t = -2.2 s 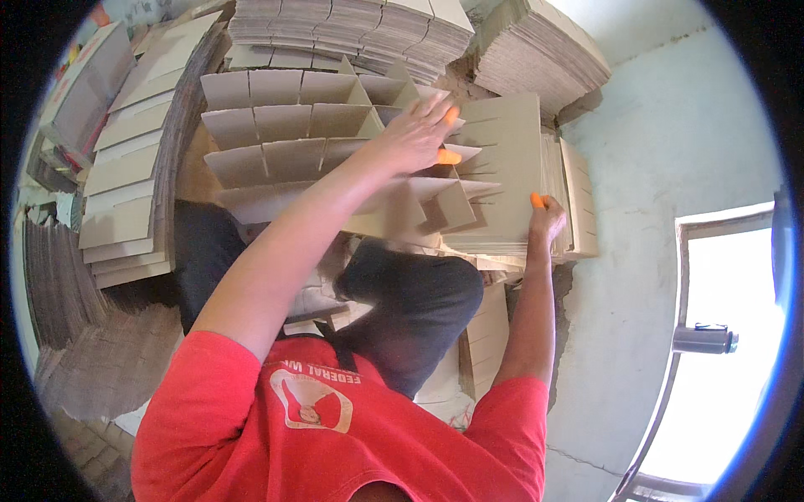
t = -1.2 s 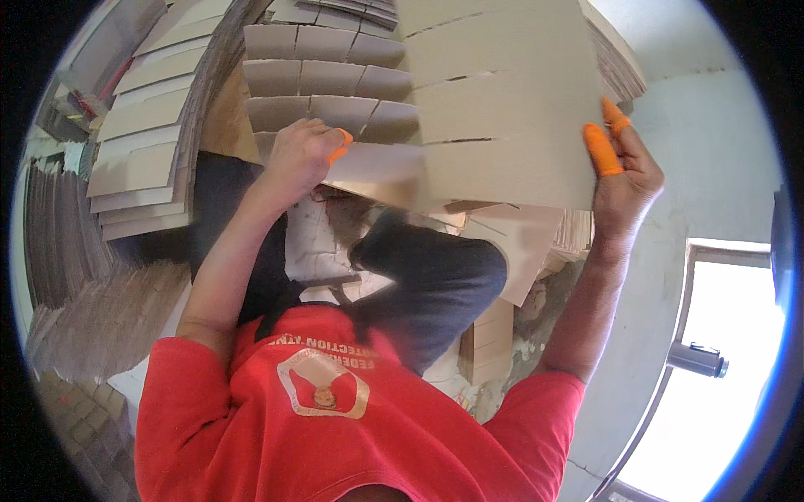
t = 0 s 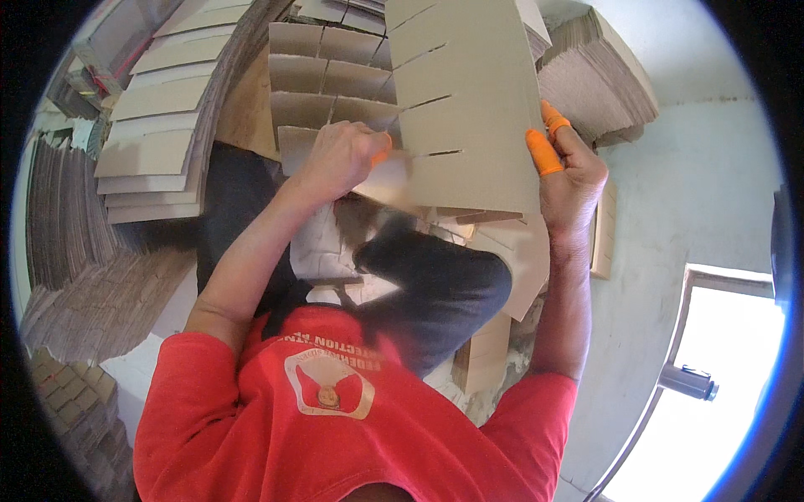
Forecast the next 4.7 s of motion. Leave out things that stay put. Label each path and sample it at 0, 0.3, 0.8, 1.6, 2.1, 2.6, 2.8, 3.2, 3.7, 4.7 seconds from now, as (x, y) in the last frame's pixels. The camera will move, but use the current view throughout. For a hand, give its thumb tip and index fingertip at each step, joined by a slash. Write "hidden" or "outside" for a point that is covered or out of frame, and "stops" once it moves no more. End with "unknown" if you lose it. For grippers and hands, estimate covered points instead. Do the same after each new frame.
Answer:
cardboard divider grid: (358, 110) (360, 102) (375, 106) (413, 121) (427, 128) (354, 103) (332, 93) (319, 92) (319, 86) (354, 109)
short slotted cardboard sheet: (467, 107) (459, 102) (421, 104) (399, 137) (399, 137) hidden hidden hidden hidden hidden
short slotted cardboard sheet: (521, 257) (521, 257) (521, 257) (521, 257) (532, 270) (535, 140) (435, 99) (350, 82) (346, 69) (345, 88)
left hand: (377, 154)/(382, 144) (376, 151)/(380, 144) (377, 150)/(381, 144) (382, 151)/(391, 125) (361, 145)/(371, 108) (319, 138)/(327, 115) (320, 137)/(324, 126) (324, 132)/(326, 123) (330, 130)/(331, 120) (331, 129)/(331, 119)
right hand: (529, 135)/(540, 105) (524, 137)/(535, 105) (462, 131)/(468, 106) (539, 167)/(570, 150) (534, 285)/(567, 269) (568, 155)/(607, 118) (503, 111)/(541, 57) (461, 81)/(481, 32) (447, 71)/(462, 19) (373, 84)/(381, 56)

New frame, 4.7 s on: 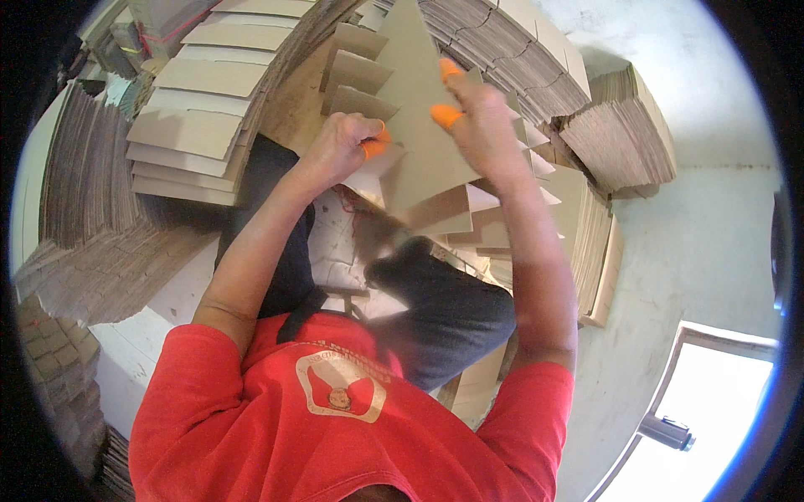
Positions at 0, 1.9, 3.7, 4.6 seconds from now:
short slotted cardboard sheet: hidden (552, 241) (621, 172) (602, 158)
long slotted cardboard strip: hidden (520, 16) (521, 44) (499, 150)
right hand: (429, 113)/(441, 87) (576, 272)/(596, 265) (582, 195)/(580, 192) (547, 175)/(550, 174)

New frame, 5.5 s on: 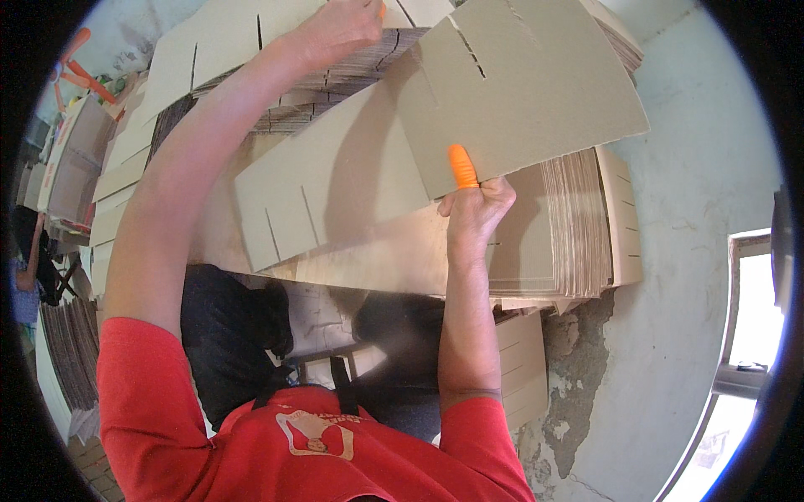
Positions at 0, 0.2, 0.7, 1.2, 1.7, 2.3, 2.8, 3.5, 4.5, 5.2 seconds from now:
short slotted cardboard sheet: (521, 88) (530, 90) (518, 97) (491, 96) (491, 97) (497, 97) (489, 93) (474, 104) (469, 104) (429, 117)
long slotted cardboard strip: (339, 176) (341, 177) (339, 197) hidden hidden hidden hidden hidden hidden (334, 285)
long slotted cardboard strip: (276, 28) (286, 44) (296, 85) (314, 168) (334, 168) (338, 169) (334, 179) hidden hidden (316, 273)
long slotted cardboard strip: hidden hidden hidden (307, 18) (282, 17) (284, 31) (280, 75) (344, 188) (344, 180) (300, 246)
long slotted cardboard strip: hidden hidden hidden hidden hidden hidden hidden (298, 20) (291, 40) (248, 188)
left hand: (356, 29)/(367, 14) (363, 54)/(368, 42) (369, 118)/(380, 99) (389, 208)/(392, 184) (345, 26)/(347, 14) (354, 39)/(381, 15) (357, 81)/(382, 59) (399, 130)/(395, 76) (365, 53)/(382, 32) (352, 145)/(375, 113)
right hand: (450, 167)/(455, 163) (458, 175)/(457, 170) (479, 168)/(483, 174) (468, 175)/(460, 167) (460, 178)/(455, 170) (469, 179)/(459, 162) (451, 185)/(453, 184) (468, 177)/(467, 167) (462, 176)/(463, 170) (443, 156)/(449, 97)

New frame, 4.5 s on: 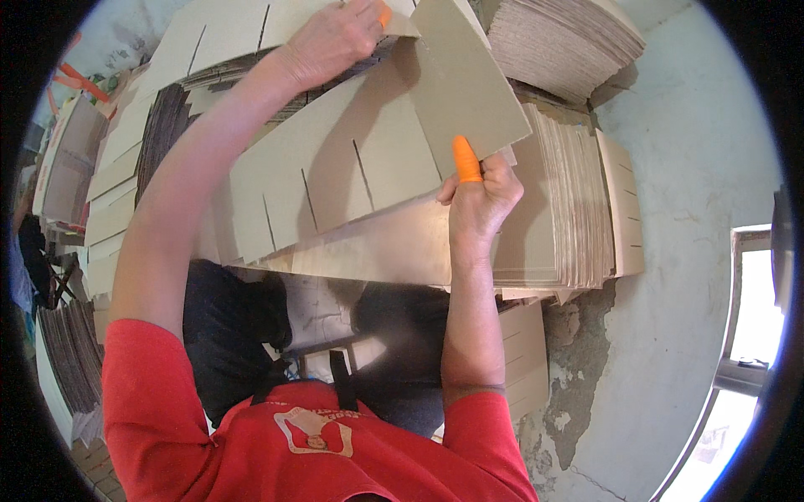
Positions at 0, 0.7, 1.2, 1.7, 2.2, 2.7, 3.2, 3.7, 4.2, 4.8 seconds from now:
short slotted cardboard sheet: (465, 88) (422, 101) (412, 150) (422, 183) (431, 196) stops
long slotted cardboard strip: hidden (328, 277) (313, 205) (318, 224) (327, 237) (327, 237) (329, 230) (333, 225) stops
long slotted cardboard strip: hidden (307, 265) (280, 193) (283, 207) (311, 196) (240, 252) (240, 252) (240, 252) (278, 217) (291, 201)
long slotted cardboard strip: (333, 169) (287, 240) (272, 167) (272, 175) (302, 151) (201, 225) (201, 225) (230, 178) (243, 158) (243, 158)
long slotted cardboard strip: (276, 28) (245, 167) (276, 131) (279, 128) (303, 112) (214, 151) stops
short slotted cardboard sheet: hidden hidden (510, 196) (510, 196) (507, 188) (593, 136) (428, 160) (412, 158) (393, 165) (366, 179)
left hand: (356, 38)/(373, 17) (342, 132)/(365, 98) (226, 160)/(215, 114) (182, 129)/(164, 107) (189, 138)/(170, 102) (265, 234)/(261, 196) (303, 233)/(301, 221) (299, 180)/(291, 162) (294, 176)/(289, 171) (297, 173)/(291, 168)
right hand: (458, 163)/(459, 157) (438, 142)/(443, 80) (417, 104)/(422, 78) (472, 241)/(471, 200) (537, 228)/(562, 210) (608, 210)/(629, 203) (531, 183)/(552, 102) (497, 185)/(516, 106) (472, 189)/(481, 119) (420, 192)/(406, 138)

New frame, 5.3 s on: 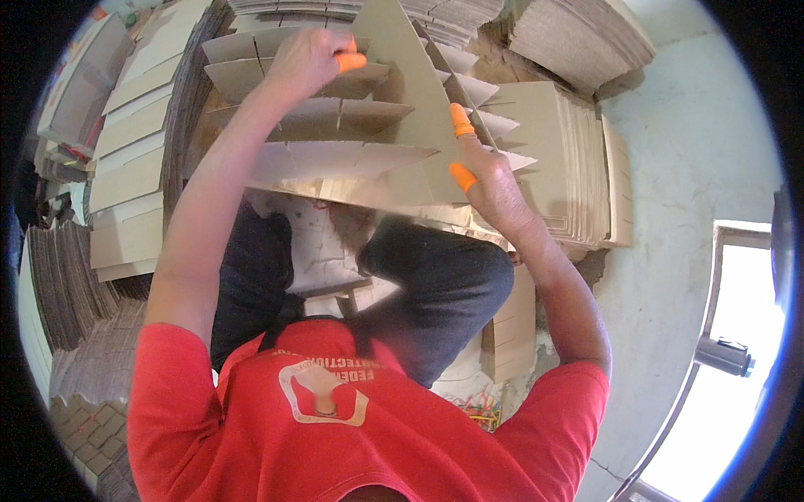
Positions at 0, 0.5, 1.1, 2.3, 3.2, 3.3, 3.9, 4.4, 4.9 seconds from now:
long slotted cardboard strip: (358, 161) (358, 161) (358, 161) (341, 159) (338, 161) (339, 162) (331, 164) (349, 162) (349, 162)
long slotted cardboard strip: (339, 82) (287, 72) stops
long slotted cardboard strip: (327, 41) (336, 49) (274, 45) stops
short slotted cardboard sheet: (415, 107) (407, 110) (425, 133) stops
short slotted cardboard sheet: (528, 151) (528, 151) (521, 149) (402, 73) (363, 97) (361, 99) (351, 106) (357, 134) (357, 134)
left hand: (348, 65)/(346, 53) (321, 38)/(324, 30) (351, 31)/(374, 4) (318, 146)/(314, 137) (320, 135)/(319, 132) (318, 133)/(317, 130) (316, 136)/(318, 127) (302, 153)/(303, 112) (268, 147)/(264, 120)
right hand: (460, 173)/(457, 127) (447, 170)/(435, 122) (546, 187)/(571, 177) (495, 89)/(506, 35) (407, 119)/(404, 67) (403, 118)/(399, 66) (392, 141)/(377, 85) (538, 157)/(558, 139) (574, 182)/(585, 182)

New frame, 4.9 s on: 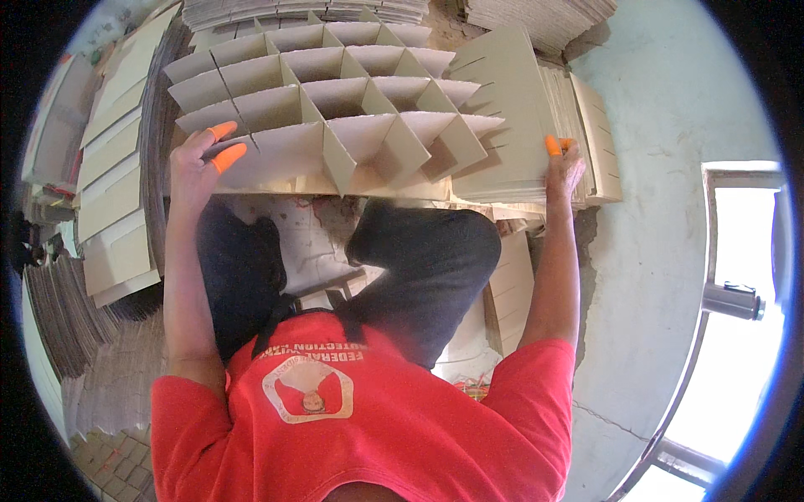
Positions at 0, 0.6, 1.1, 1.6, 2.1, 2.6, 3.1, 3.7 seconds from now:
short slotted cardboard sheet: (450, 113) (440, 109) (440, 151) (423, 118) (406, 87) (412, 90) (443, 107) hidden
long slotted cardboard strip: (314, 151) (307, 153) (293, 156) (255, 166) (253, 166) (280, 160) (308, 154) (354, 139)
long slotted cardboard strip: (301, 103) (284, 106) (260, 112) (217, 120) (221, 112) (241, 105) (286, 104) hidden
long slotted cardboard strip: (291, 69) (265, 74) (239, 82) (200, 93) (201, 87) (223, 75) (278, 71) hidden
long slotted cardboard strip: (286, 40) (254, 47) (223, 57) (187, 68) (187, 65) (209, 54) (270, 44) hidden
short slotted cardboard sheet: (387, 113) (384, 107) (406, 158) (382, 110) (357, 65) (367, 81) hidden hidden
short slotted cardboard sheet: (320, 123) (323, 120) (307, 96) (306, 91) (304, 85) (303, 80) hidden hidden
short slotted cardboard sheet: (500, 113) (539, 47) (264, 44) (178, 103) (198, 124) (223, 123) (239, 134) hidden
left hand: (238, 150)/(231, 125) (244, 149)/(241, 127) (230, 156)/(227, 140) (236, 153)/(230, 143) (238, 150)/(232, 141) (238, 146)/(234, 138) (242, 157)/(249, 95) (286, 103)/(308, 71)
right hand: (551, 143)/(562, 141) (597, 86)/(607, 76) (472, 39)/outside (299, 68)/(294, 6) (273, 113)/(254, 64) (264, 145)/(257, 116) (329, 94)/(357, 69) (509, 125)/(529, 106)

